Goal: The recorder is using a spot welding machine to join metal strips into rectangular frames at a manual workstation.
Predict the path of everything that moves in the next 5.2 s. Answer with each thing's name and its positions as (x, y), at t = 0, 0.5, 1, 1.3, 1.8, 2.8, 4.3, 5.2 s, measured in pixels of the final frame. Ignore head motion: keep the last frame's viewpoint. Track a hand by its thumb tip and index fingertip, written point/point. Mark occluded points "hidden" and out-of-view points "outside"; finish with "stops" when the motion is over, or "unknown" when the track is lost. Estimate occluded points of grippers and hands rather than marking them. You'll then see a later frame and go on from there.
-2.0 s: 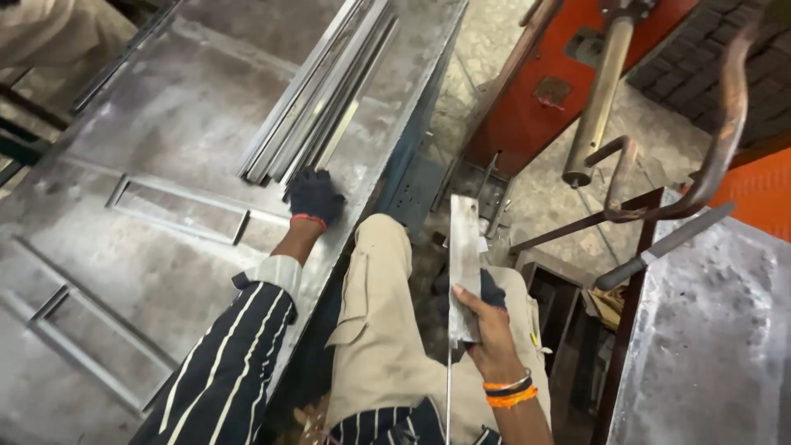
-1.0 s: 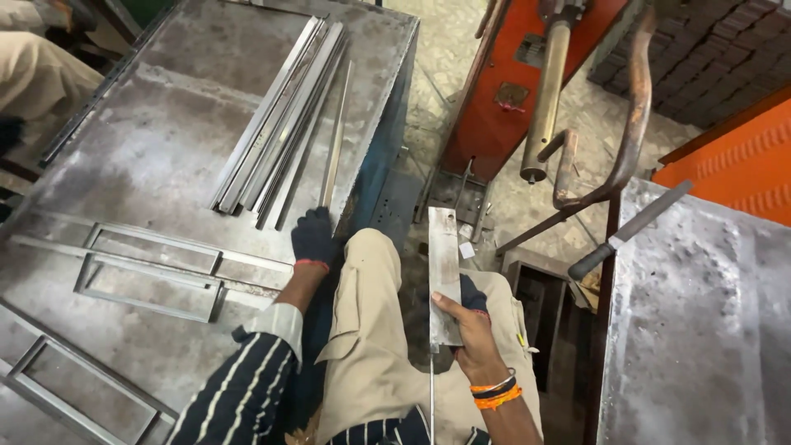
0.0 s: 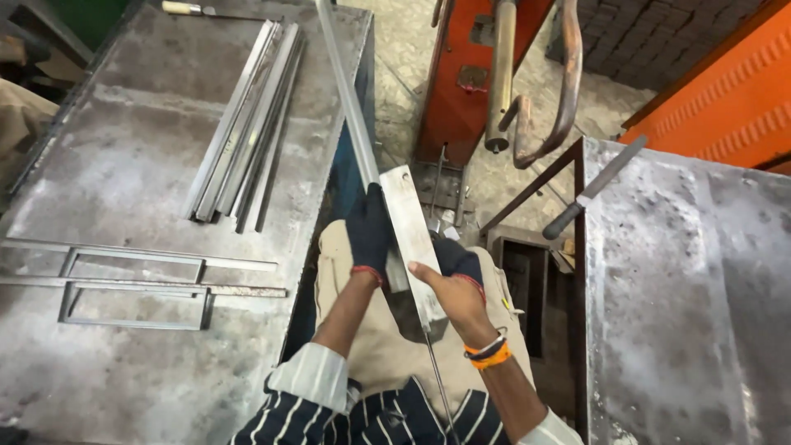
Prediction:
flat metal jig plate with thin rod: (413, 241) (434, 153) (416, 189) (363, 229) (316, 239) (351, 240) (461, 219) (549, 221)
long metal channel strip: (357, 130) (421, 146) (402, 197) (355, 234) (320, 258) (344, 253) (450, 217) (540, 213)
rectangular metal frame with long side rail: (134, 305) (134, 305) (134, 305) (134, 305) (134, 305) (131, 311) (426, 213) (522, 194)
left hand: (375, 192)/(384, 196) (424, 255)/(433, 259) (380, 213)/(391, 201) (334, 197)/(359, 206) (285, 209)/(312, 222) (139, 300)/(132, 290) (399, 198)/(380, 157) (496, 172)/(481, 126)
right hand: (416, 268)/(419, 275) (433, 223)/(426, 198) (426, 237)/(416, 230) (373, 260)/(373, 244) (367, 277)/(347, 301) (386, 274)/(360, 308) (480, 290)/(451, 305) (545, 294)/(513, 311)

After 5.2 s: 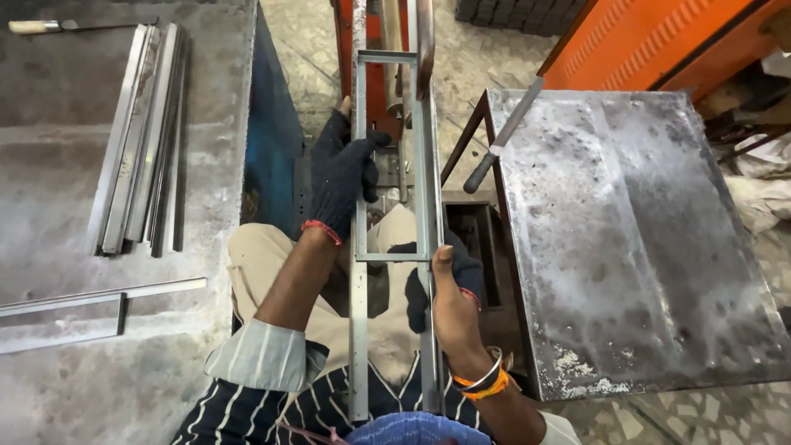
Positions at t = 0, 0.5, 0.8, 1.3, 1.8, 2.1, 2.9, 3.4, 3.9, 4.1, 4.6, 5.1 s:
flat metal jig plate with thin rod: (435, 179) (436, 211) (441, 172) (438, 137) (442, 97) (446, 97) (410, 228) (414, 218) (363, 160) (362, 180) (379, 229) (372, 235)
long metal channel strip: (425, 173) (423, 182) (428, 142) (425, 108) (430, 65) (435, 67) (408, 206) (414, 197) (354, 163) (343, 150) stops
rectangular metal frame with long side rail: (392, 157) (392, 158) (396, 117) (394, 74) (402, 34) (408, 40) (379, 200) (386, 194) (327, 161) (317, 146) (317, 152) (322, 153)
left hand: (375, 141)/(354, 98) (372, 155)/(354, 108) (378, 146)/(366, 107) (381, 144)/(373, 110) (384, 92)/(382, 66) (387, 91)/(390, 78) (345, 243)/(336, 201) (347, 241)/(337, 201) (314, 206)/(292, 171) (309, 189)/(291, 155) (306, 170)/(302, 158) (310, 165)/(309, 161)
right hand: (444, 249)/(422, 273) (440, 276)/(413, 295) (444, 230)/(407, 242) (444, 198)/(414, 227) (447, 144)/(436, 169) (447, 145)/(434, 181) (388, 310)/(379, 297) (395, 287)/(386, 275) (354, 222)/(372, 234) (363, 244)/(389, 263) (389, 263)/(410, 273) (391, 272)/(383, 262)

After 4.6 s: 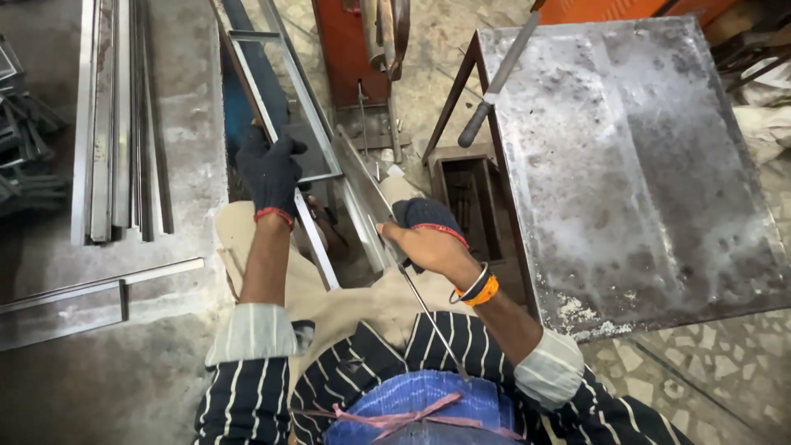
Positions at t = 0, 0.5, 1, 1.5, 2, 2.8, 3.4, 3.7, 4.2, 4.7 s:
flat metal jig plate with thin rod: (367, 192) (359, 198) (342, 126) (328, 139) (312, 102) (279, 184) (278, 210) (243, 229) (253, 211) (297, 201)
long metal channel strip: (316, 111) (311, 106) (296, 110) (260, 131) (290, 159) (271, 162) (139, 315) (65, 395) stops
rectangular metal frame with long side rail: (285, 108) (285, 108) (266, 115) (273, 137) (311, 161) (293, 161) (97, 335) (65, 413) (65, 420) (65, 420)
long metal channel strip: hidden hidden hidden hidden hidden hidden hidden (65, 172) (68, 133) (108, 111)
left hand: (285, 132)/(280, 119) (289, 127)/(288, 122) (266, 158)/(253, 128) (289, 192)/(296, 189) (321, 205)/(329, 201) (291, 215)/(310, 207) (120, 356)/(122, 359) (81, 430)/outside (148, 217)/(124, 209) (162, 216)/(156, 219)
right hand: (380, 226)/(403, 235) (382, 235)/(373, 225) (342, 185)/(372, 139) (336, 203)/(329, 191) (331, 164)/(330, 177) (328, 246)/(321, 243) (289, 239)/(282, 224) (254, 254)/(242, 246) (266, 229)/(260, 233) (305, 217)/(300, 215)

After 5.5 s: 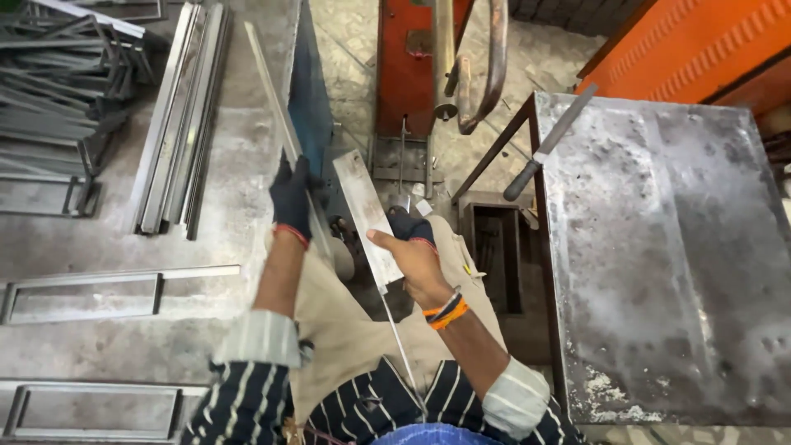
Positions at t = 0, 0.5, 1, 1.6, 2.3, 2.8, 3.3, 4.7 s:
flat metal jig plate with thin rod: (367, 219) (366, 194) (407, 141) (332, 214) (319, 227) (322, 224) (339, 216) (375, 188)
rectangular metal frame with long side rail: (82, 298) (82, 298) (82, 298) (82, 298) (82, 298) (143, 294) (152, 312) (339, 182)
long metal channel strip: (290, 142) (345, 139) (404, 153) (320, 235) (298, 252) (303, 248) (317, 238) (369, 196)
left hand: (305, 157)/(306, 156) (345, 171)/(353, 180) (401, 219)/(401, 221) (304, 178)/(319, 187) (189, 257)/(142, 266) (202, 269)/(181, 247) (196, 261)/(179, 251) (296, 134)/(303, 129)
right hand: (373, 234)/(372, 237) (369, 219)/(375, 226) (401, 168)/(418, 213) (353, 243)/(344, 237) (359, 244)/(333, 280) (361, 246)/(339, 275) (375, 237)/(348, 269) (404, 244)/(391, 249)

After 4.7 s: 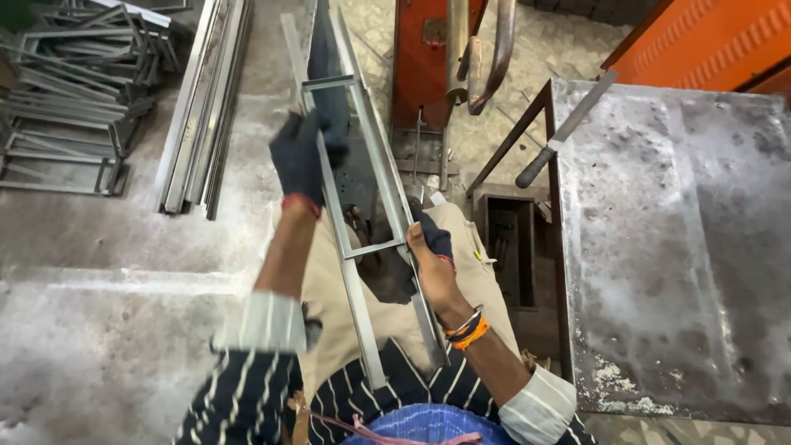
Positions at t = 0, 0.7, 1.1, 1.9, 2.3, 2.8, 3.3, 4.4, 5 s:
flat metal jig plate with thin rod: (389, 173) (512, 176) (503, 157) (503, 172) (508, 116) (514, 122) (518, 75) (467, 216) (375, 166)
rectangular metal frame with long side rail: (355, 167) (490, 164) (481, 135) (479, 121) (483, 70) (494, 64) (493, 11) (444, 179) (336, 165)
long metal channel strip: (383, 173) (500, 174) (491, 149) (496, 147) (497, 103) (506, 99) (509, 50) (464, 197) (365, 166)
left hand: (315, 115)/(322, 112) (451, 168)/(431, 112) (449, 149)/(428, 91) (446, 140)/(427, 89) (448, 116)/(443, 78) (460, 107)/(454, 75) (468, 51)/(462, 27) (406, 215)/(401, 177) (327, 200)/(324, 182)
right hand: (416, 228)/(402, 235) (510, 266)/(484, 273) (504, 231)/(472, 235) (501, 240)/(472, 241) (499, 173)/(468, 188) (506, 164)/(500, 148) (507, 120)/(500, 125) (438, 281)/(429, 264) (372, 213)/(393, 232)

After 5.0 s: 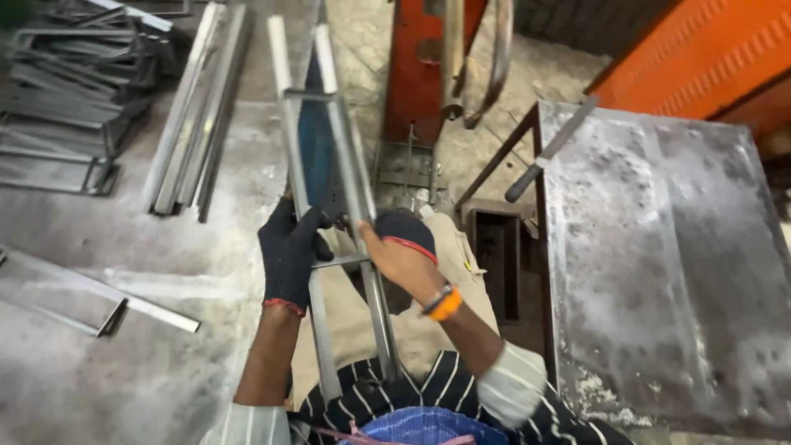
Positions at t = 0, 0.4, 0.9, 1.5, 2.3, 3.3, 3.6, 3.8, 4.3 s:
flat metal jig plate with thin rod: (363, 179) (254, 298) (221, 291) (307, 220) (321, 229) stops
rectangular metal frame with long side rail: (326, 177) (170, 270) (14, 396) (42, 392) stops
long metal channel strip: (353, 179) (210, 259) (45, 367) stops
small bunch of metal strips: hidden hidden hidden (198, 123) (213, 95) (236, 113) (231, 115) stops
left hand: (316, 210)/(313, 193) (186, 295)/(183, 291) (32, 423)/(22, 431) (215, 220)/(199, 205) (212, 190)/(213, 186) (229, 222)/(194, 197) (256, 226)/(241, 211) (255, 226)/(238, 216) (236, 224)/(232, 220)
right hand: (359, 224)/(380, 243) (272, 311)/(298, 311) (247, 306)/(269, 311) (316, 250)/(310, 245) (324, 257)/(319, 252) (321, 262)/(316, 268) (324, 262)/(320, 267) (327, 263)/(325, 267) (325, 263)/(319, 259)

